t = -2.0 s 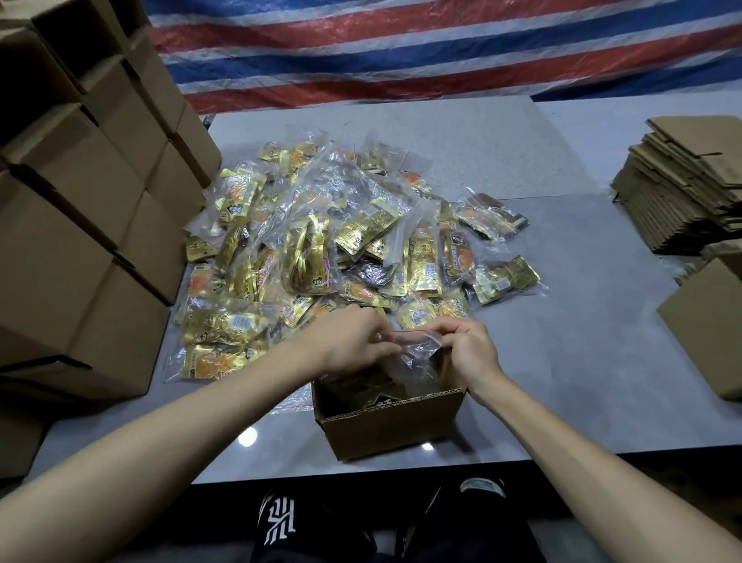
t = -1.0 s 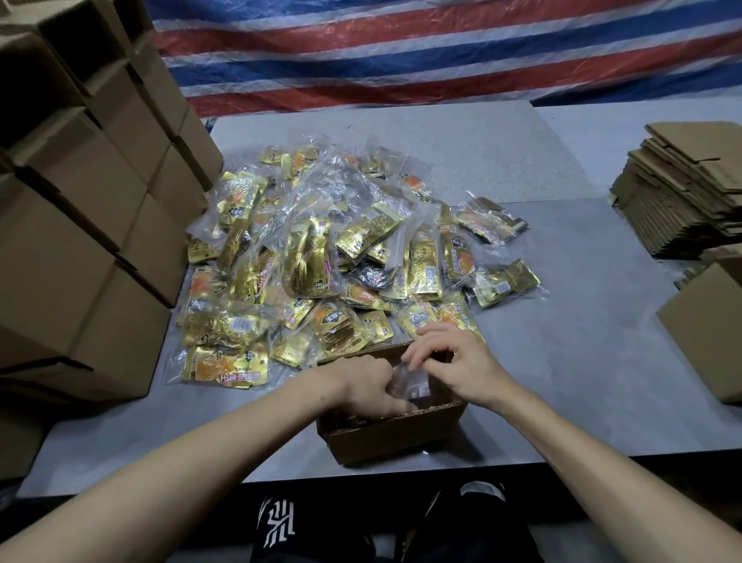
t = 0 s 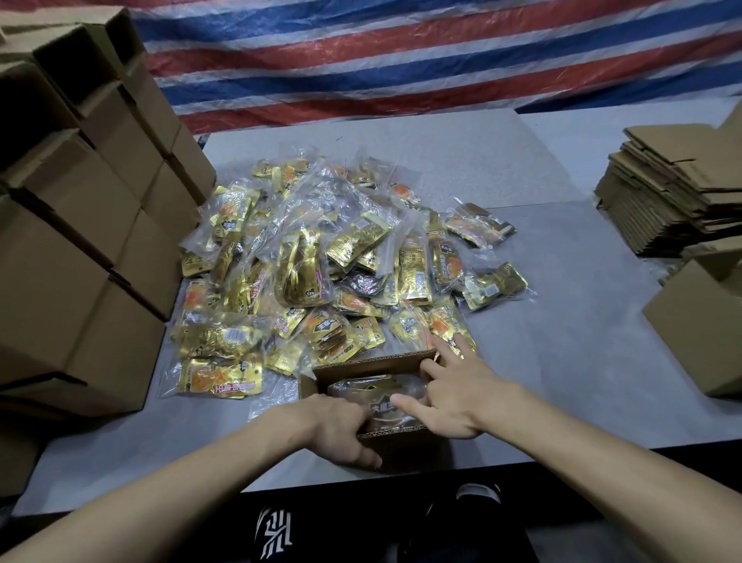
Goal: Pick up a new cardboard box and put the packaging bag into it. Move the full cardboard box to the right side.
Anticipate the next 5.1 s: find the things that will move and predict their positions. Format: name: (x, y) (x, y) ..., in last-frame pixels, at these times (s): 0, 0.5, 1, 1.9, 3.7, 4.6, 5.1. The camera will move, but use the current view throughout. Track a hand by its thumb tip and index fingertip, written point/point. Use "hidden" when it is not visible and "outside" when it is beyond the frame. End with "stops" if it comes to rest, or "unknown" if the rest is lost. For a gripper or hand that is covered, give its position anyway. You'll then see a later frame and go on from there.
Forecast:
small open cardboard box: (377, 412) (400, 421) (502, 411) (651, 331) hidden (577, 308) (577, 308)
clear bag of gold packets: (380, 400) (410, 407) (531, 368) (693, 286) hidden hidden hidden
small open cardboard box: hidden hidden hidden hidden outside (323, 364) (424, 405)
left hand: (381, 460)/(366, 432) (396, 449)/(406, 431) (476, 405)/(504, 381) (520, 377)/(515, 365) outside (288, 314)/(333, 287) (384, 377)/(382, 371)
right hand: (394, 398)/(429, 408) (441, 467)/(432, 424) (526, 433)/(536, 423) (656, 338)/(678, 345) (337, 345)/(329, 335) (357, 318)/(354, 306) (464, 369)/(452, 371)

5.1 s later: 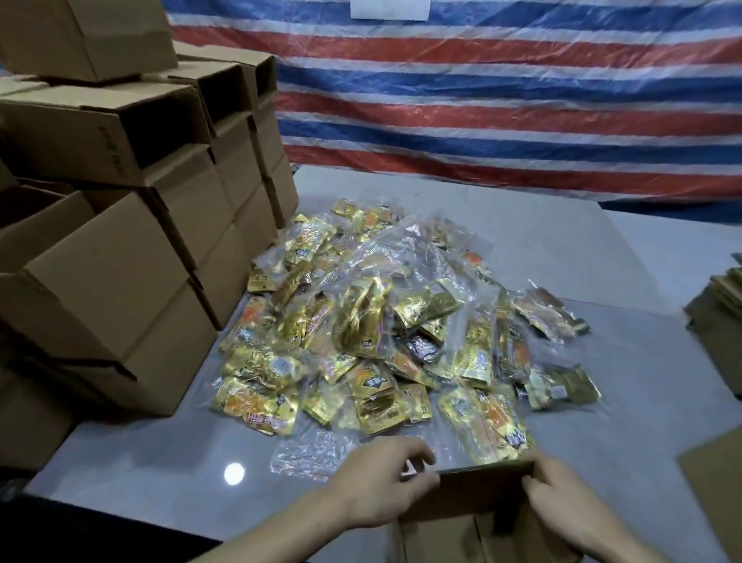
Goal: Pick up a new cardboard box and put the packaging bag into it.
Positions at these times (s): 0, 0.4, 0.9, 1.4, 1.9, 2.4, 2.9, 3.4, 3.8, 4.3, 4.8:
small open cardboard box: (475, 517) (448, 496) (447, 487) (446, 474) (445, 494) (444, 499) (432, 511) (423, 512) (418, 510) (415, 499) (415, 499)
clear bag of gold packets: (374, 400) (374, 400) (384, 402) (379, 422) (367, 410) (439, 349) (476, 450) (439, 483) (437, 476) (429, 458) (429, 460)
left hand: (439, 470)/(434, 460) (374, 410)/(366, 416) (356, 401)/(361, 396) (368, 423)/(338, 418) (335, 377)/(338, 390) (428, 290)/(424, 316) (500, 370)/(501, 388) (454, 437)/(445, 441) (435, 413)/(459, 416) (395, 441)/(396, 434) (402, 426)/(396, 434)
right hand: (526, 485)/(511, 482) (509, 474)/(498, 460) (511, 472)/(505, 438) (508, 457)/(506, 425) (507, 470)/(507, 439) (508, 476)/(501, 451) (486, 465)/(481, 473) (481, 475)/(469, 450) (462, 454)/(455, 432) (465, 437)/(457, 440) (466, 434)/(454, 435)

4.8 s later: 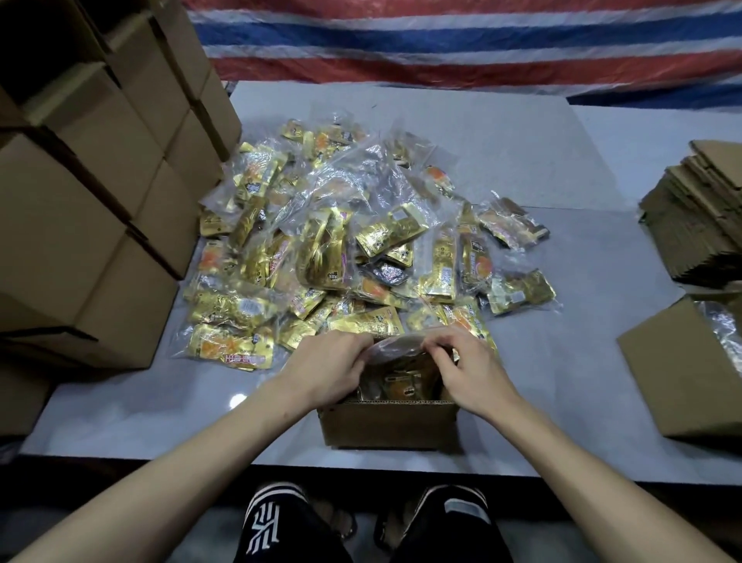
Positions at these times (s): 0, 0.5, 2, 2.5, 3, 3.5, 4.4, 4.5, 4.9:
small open cardboard box: (390, 403) (390, 403) (390, 403) (390, 403) (390, 403) (389, 406) (380, 414) (381, 415) (381, 407)
clear bag of gold packets: (398, 371) (397, 360) (393, 396) (403, 389) (400, 400) (394, 396) (381, 409) stops
left hand: (369, 346)/(364, 354) (371, 340)/(362, 351) (359, 395)/(359, 395) (394, 393)/(366, 394) (393, 377)/(370, 393) (382, 388)/(370, 386) (415, 309)/(455, 296) (416, 310)/(448, 299) (411, 313)/(401, 313)
right hand: (429, 345)/(418, 348) (428, 338)/(417, 343) (437, 375)/(414, 384) (417, 390)/(411, 385) (422, 387)/(406, 385) (413, 370)/(414, 383) (420, 383)/(438, 392) (418, 379)/(429, 389) (412, 371)/(426, 386)

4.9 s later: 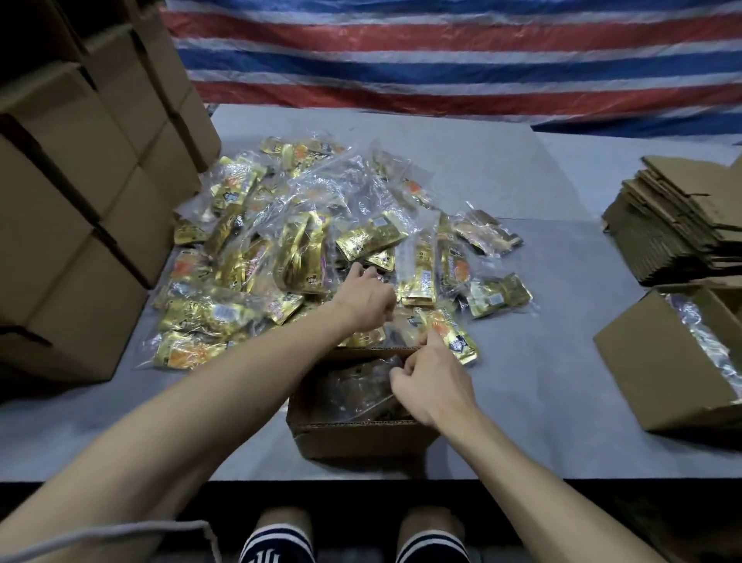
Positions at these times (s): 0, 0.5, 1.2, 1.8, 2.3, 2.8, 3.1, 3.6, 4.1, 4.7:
clear bag of gold packets: (435, 333) (381, 302) (381, 290) (400, 317) (371, 350) (371, 373) (371, 371) (387, 386) (401, 381) (384, 375)
left hand: (392, 312)/(382, 313) (390, 250)/(381, 258) (389, 180)/(374, 210) (356, 219)/(353, 252) (347, 267)/(344, 292) (345, 318)/(343, 340) (358, 338)/(351, 345) (356, 378)/(381, 367) (373, 372)/(409, 355) (420, 401)/(392, 418)
right hand: (394, 366)/(409, 381) (394, 359)/(409, 362) (390, 373)/(404, 382) (425, 350)/(417, 355) (417, 356)/(401, 344) (416, 353)/(404, 346) (416, 350)/(408, 348) (418, 354)/(405, 349) (419, 360)/(405, 347) (414, 355)/(405, 350)

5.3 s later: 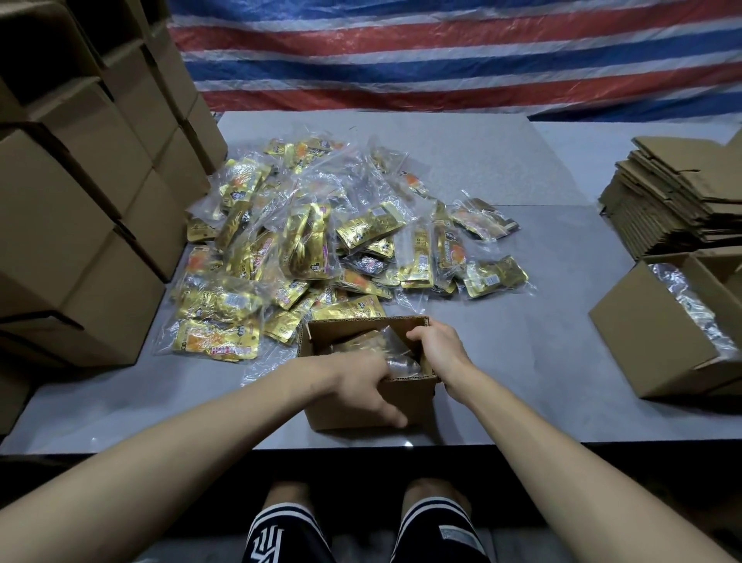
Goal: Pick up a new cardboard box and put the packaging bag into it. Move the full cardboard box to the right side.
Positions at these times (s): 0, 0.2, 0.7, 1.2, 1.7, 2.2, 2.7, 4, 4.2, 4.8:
small open cardboard box: (661, 329) (661, 329) (661, 329) (661, 329) (685, 312) (695, 308) (677, 291) stops
small open cardboard box: (369, 377) (372, 374) (489, 358) (538, 330) (628, 338) (628, 330) (622, 322) hidden hidden (616, 325)
clear bag of gold packets: (377, 351) (386, 350) (498, 336) (556, 318) (642, 325) (645, 319) (626, 286) hidden hidden hidden
small open cardboard box: hidden hidden hidden hidden hidden hidden hidden outside outside (197, 353)
left hand: (407, 416)/(398, 399) (386, 393)/(390, 380) (476, 314)/(459, 314) (545, 341)/(543, 343) (616, 344)/(617, 343) (624, 330)/(617, 336) (562, 290)/(561, 297) outside outside (309, 337)/(302, 348)
right hand: (412, 334)/(406, 334) (428, 334)/(418, 339) (546, 357)/(531, 354) (596, 340)/(586, 351) (716, 315)/(728, 305) (696, 317)/(688, 330) (626, 293)/(636, 279) (283, 329)/(280, 335) (285, 329)/(279, 332) (314, 307)/(313, 324)

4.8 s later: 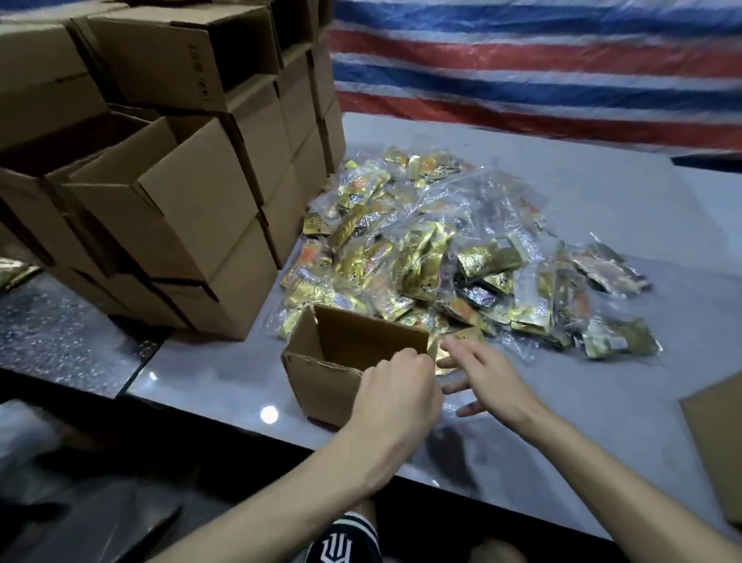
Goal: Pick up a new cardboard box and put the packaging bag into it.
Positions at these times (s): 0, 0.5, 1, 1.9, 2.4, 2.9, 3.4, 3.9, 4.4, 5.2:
small open cardboard box: (354, 371) (484, 402) (562, 445) (569, 448) (520, 421) (498, 410) stops
clear bag of gold packets: (440, 348) (440, 348) (440, 348) (445, 361) (471, 324) (548, 318) (512, 364) (500, 366) (506, 374) (511, 390)
left hand: (435, 369)/(426, 379) (559, 411)/(545, 409) (445, 411)/(456, 402) (453, 330)/(442, 348) (475, 308)/(480, 314) (590, 253)/(579, 285) (555, 317)/(548, 348) (523, 326)/(533, 340) (522, 341)/(521, 351) (521, 371)/(521, 371)
right hand: (443, 338)/(434, 353) (553, 376)/(543, 380) (624, 438)/(617, 427) (655, 457)/(623, 424) (594, 422)/(571, 388) (555, 388)/(549, 390) (559, 388)/(539, 394) (571, 404)/(540, 393) (566, 410)/(539, 403) (569, 406)/(528, 382)

